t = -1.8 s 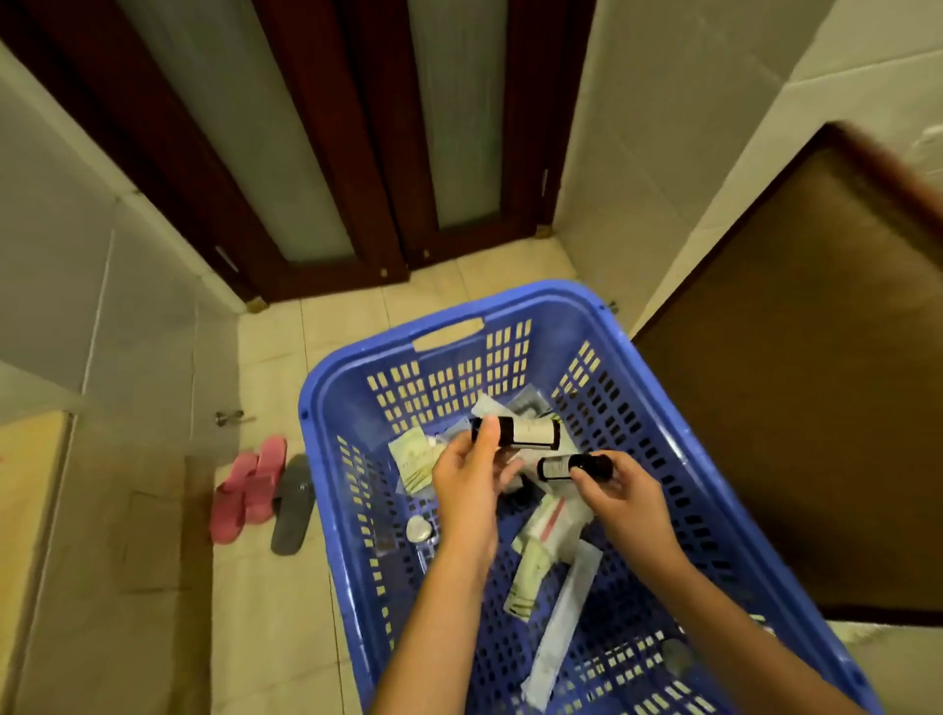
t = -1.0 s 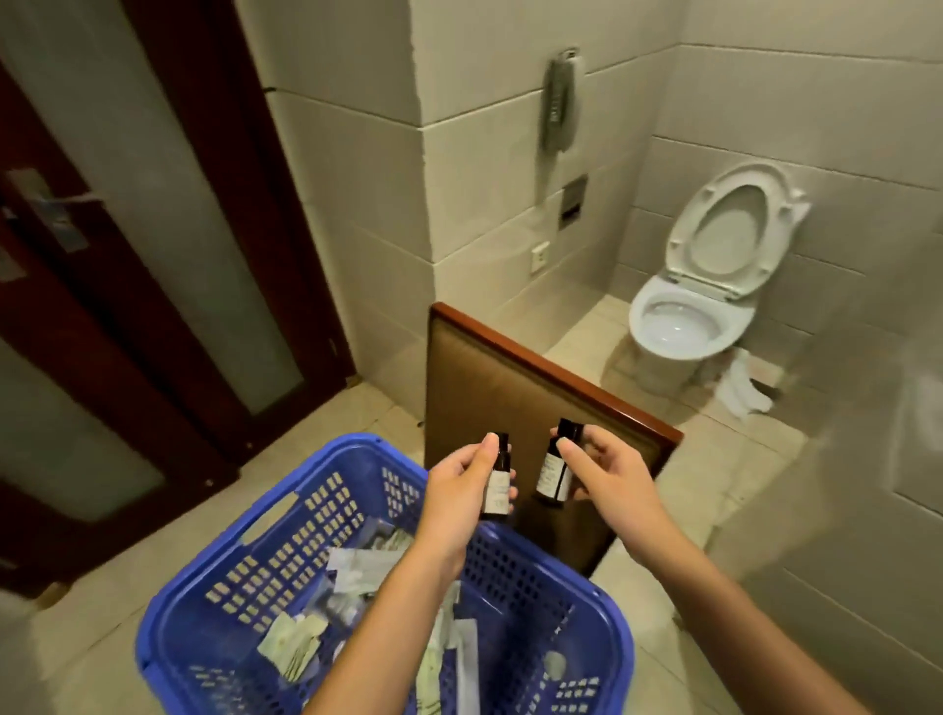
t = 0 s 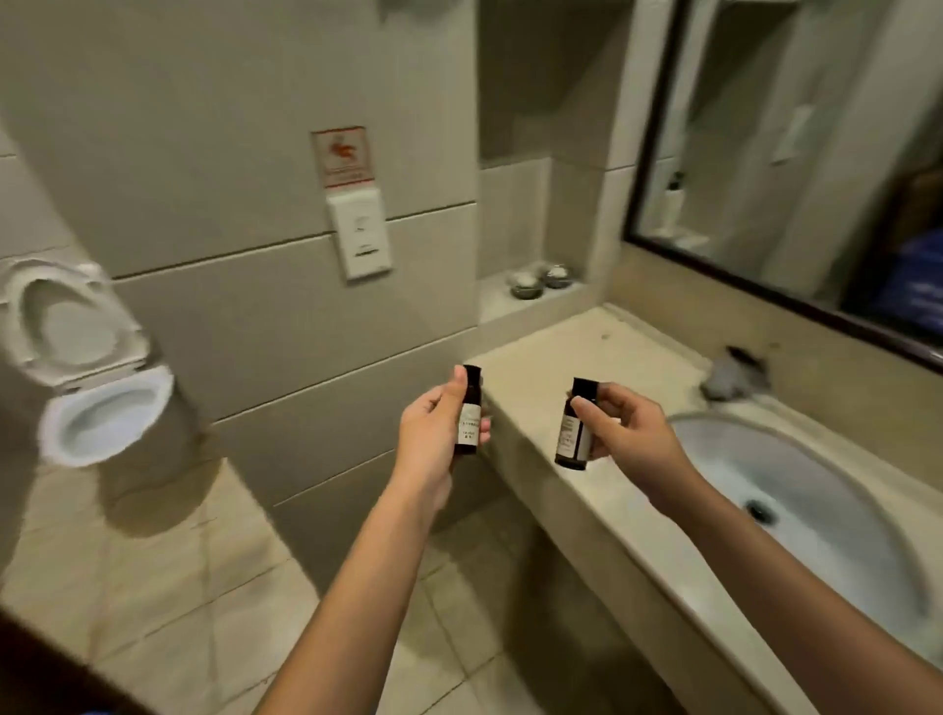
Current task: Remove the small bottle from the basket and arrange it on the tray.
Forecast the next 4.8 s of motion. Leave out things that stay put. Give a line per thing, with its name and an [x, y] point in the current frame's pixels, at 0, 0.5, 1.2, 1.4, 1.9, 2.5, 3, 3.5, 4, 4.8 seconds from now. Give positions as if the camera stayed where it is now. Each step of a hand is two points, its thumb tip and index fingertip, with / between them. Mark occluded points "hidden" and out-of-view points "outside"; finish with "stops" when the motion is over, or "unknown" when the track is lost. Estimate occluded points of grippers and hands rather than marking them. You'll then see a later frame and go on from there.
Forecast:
small dark bottle with white label: [469, 410] [832, 456] outside outside outside outside outside stops
small dark bottle with white label: [576, 425] outside outside outside outside outside outside outside outside hidden
left hand: [465, 368]/[483, 392] [849, 415]/[860, 447] outside outside outside outside outside outside outside outside
right hand: [572, 402]/[567, 399] outside outside outside outside outside outside outside outside outside

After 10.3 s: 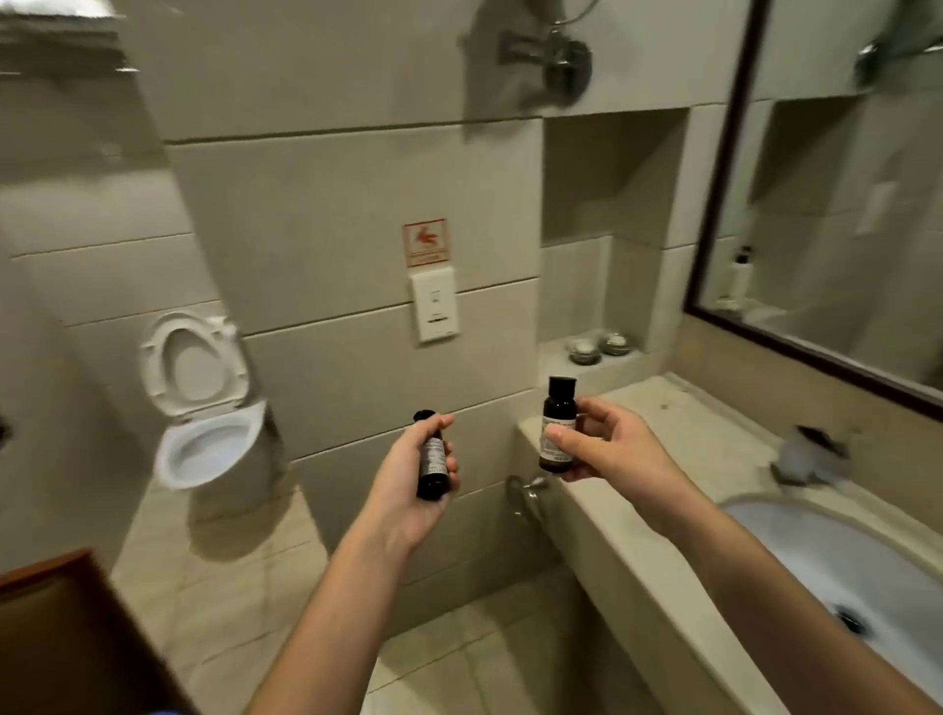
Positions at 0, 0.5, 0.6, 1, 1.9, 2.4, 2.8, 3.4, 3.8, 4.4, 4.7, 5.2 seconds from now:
small dark bottle with white label: [430, 456] [735, 475] [778, 493] outside outside outside outside outside outside stops
small dark bottle with white label: [558, 425] [936, 526] outside outside outside outside outside outside outside stops
left hand: [446, 422]/[456, 423] [748, 447]/[765, 463] [793, 475]/[811, 491] outside outside outside outside outside outside outside outside outside
right hand: [545, 429]/[544, 410] [915, 519]/[916, 510] outside outside outside outside outside outside outside outside outside outside

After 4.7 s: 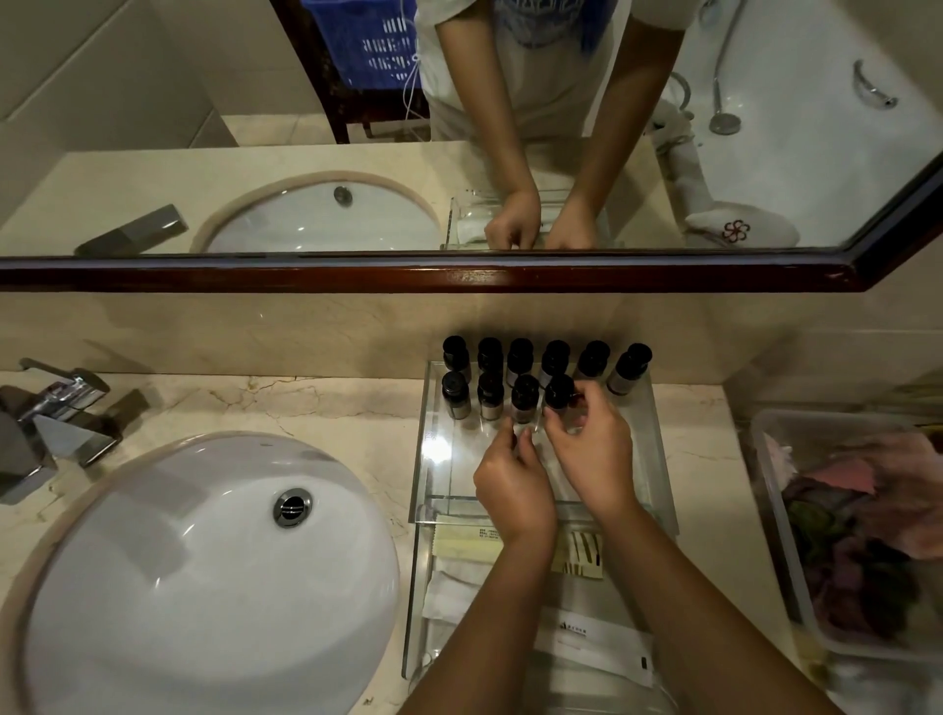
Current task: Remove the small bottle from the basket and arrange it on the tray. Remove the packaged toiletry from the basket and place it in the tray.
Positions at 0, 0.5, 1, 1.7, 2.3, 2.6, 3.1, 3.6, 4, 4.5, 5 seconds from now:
left hand: [519, 430]/[506, 412] [523, 438]/[507, 423] [475, 541]/[462, 502] outside unknown
right hand: [545, 408]/[559, 391] [548, 421]/[580, 391] [531, 531]/[543, 494] outside unknown

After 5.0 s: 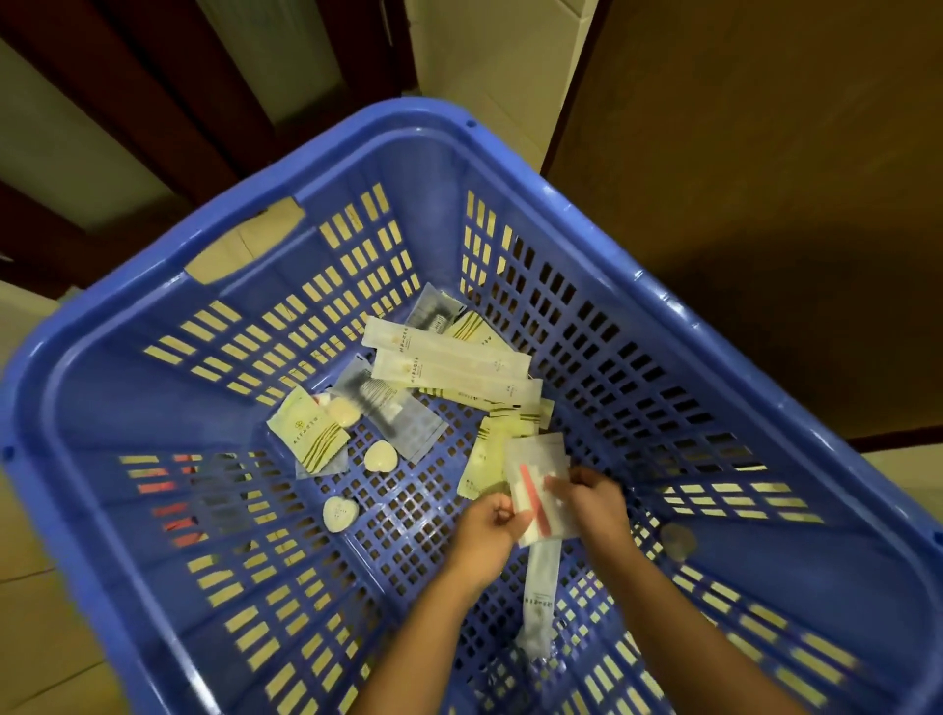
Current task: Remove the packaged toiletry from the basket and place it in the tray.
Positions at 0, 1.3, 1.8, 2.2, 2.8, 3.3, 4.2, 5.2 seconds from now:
clear packet with pink nail file: [539, 488] [585, 496] [679, 519] hidden hidden hidden hidden hidden
long yellow toiletry packet: [504, 447] [511, 469] [603, 515] hidden hidden hidden hidden hidden
left hand: [528, 511]/[510, 524] [517, 494]/[511, 486] [613, 571]/[615, 516] unknown
right hand: [547, 483]/[549, 485] [582, 487]/[580, 487] [670, 505]/[643, 494] unknown

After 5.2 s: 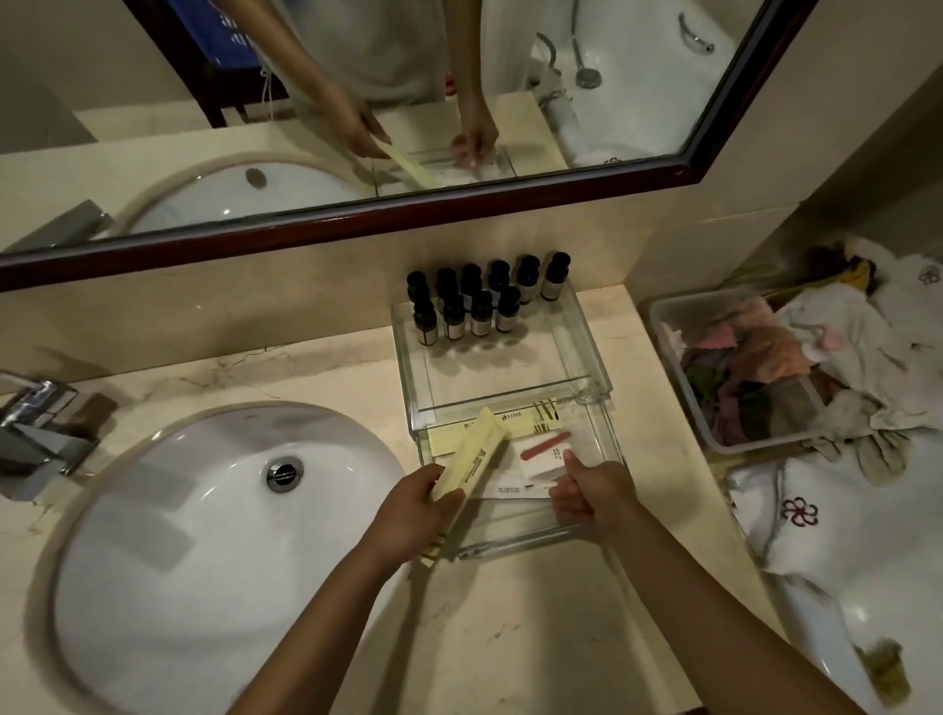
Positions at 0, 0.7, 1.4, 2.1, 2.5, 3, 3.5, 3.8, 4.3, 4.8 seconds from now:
clear packet with pink nail file: [548, 454] [547, 461] [547, 461] [554, 459] [566, 458] [590, 462] [616, 469] stops
long yellow toiletry packet: [464, 475] [506, 441] [495, 428] stops
long white toiletry packet: [508, 485] [508, 485] [508, 485] [508, 485] [508, 485] [508, 485] [528, 502] [530, 498] [516, 446] [516, 452]
left hand: [460, 481]/[462, 474] [462, 459]/[441, 445] [471, 468]/[459, 443] [497, 495]/[500, 468] [494, 498]/[496, 472] [496, 508]/[487, 474] [484, 503]/[485, 494] [497, 495]/[496, 486] [478, 445]/[483, 440] [470, 455]/[470, 440]
right hand: [562, 452]/[562, 484] [570, 432]/[575, 429] [563, 426]/[569, 409] [572, 480]/[544, 462] [575, 473]/[544, 458] [588, 454]/[558, 435] [556, 475]/[545, 477] [566, 467]/[572, 488] [556, 441]/[548, 425] [552, 446]/[552, 425]

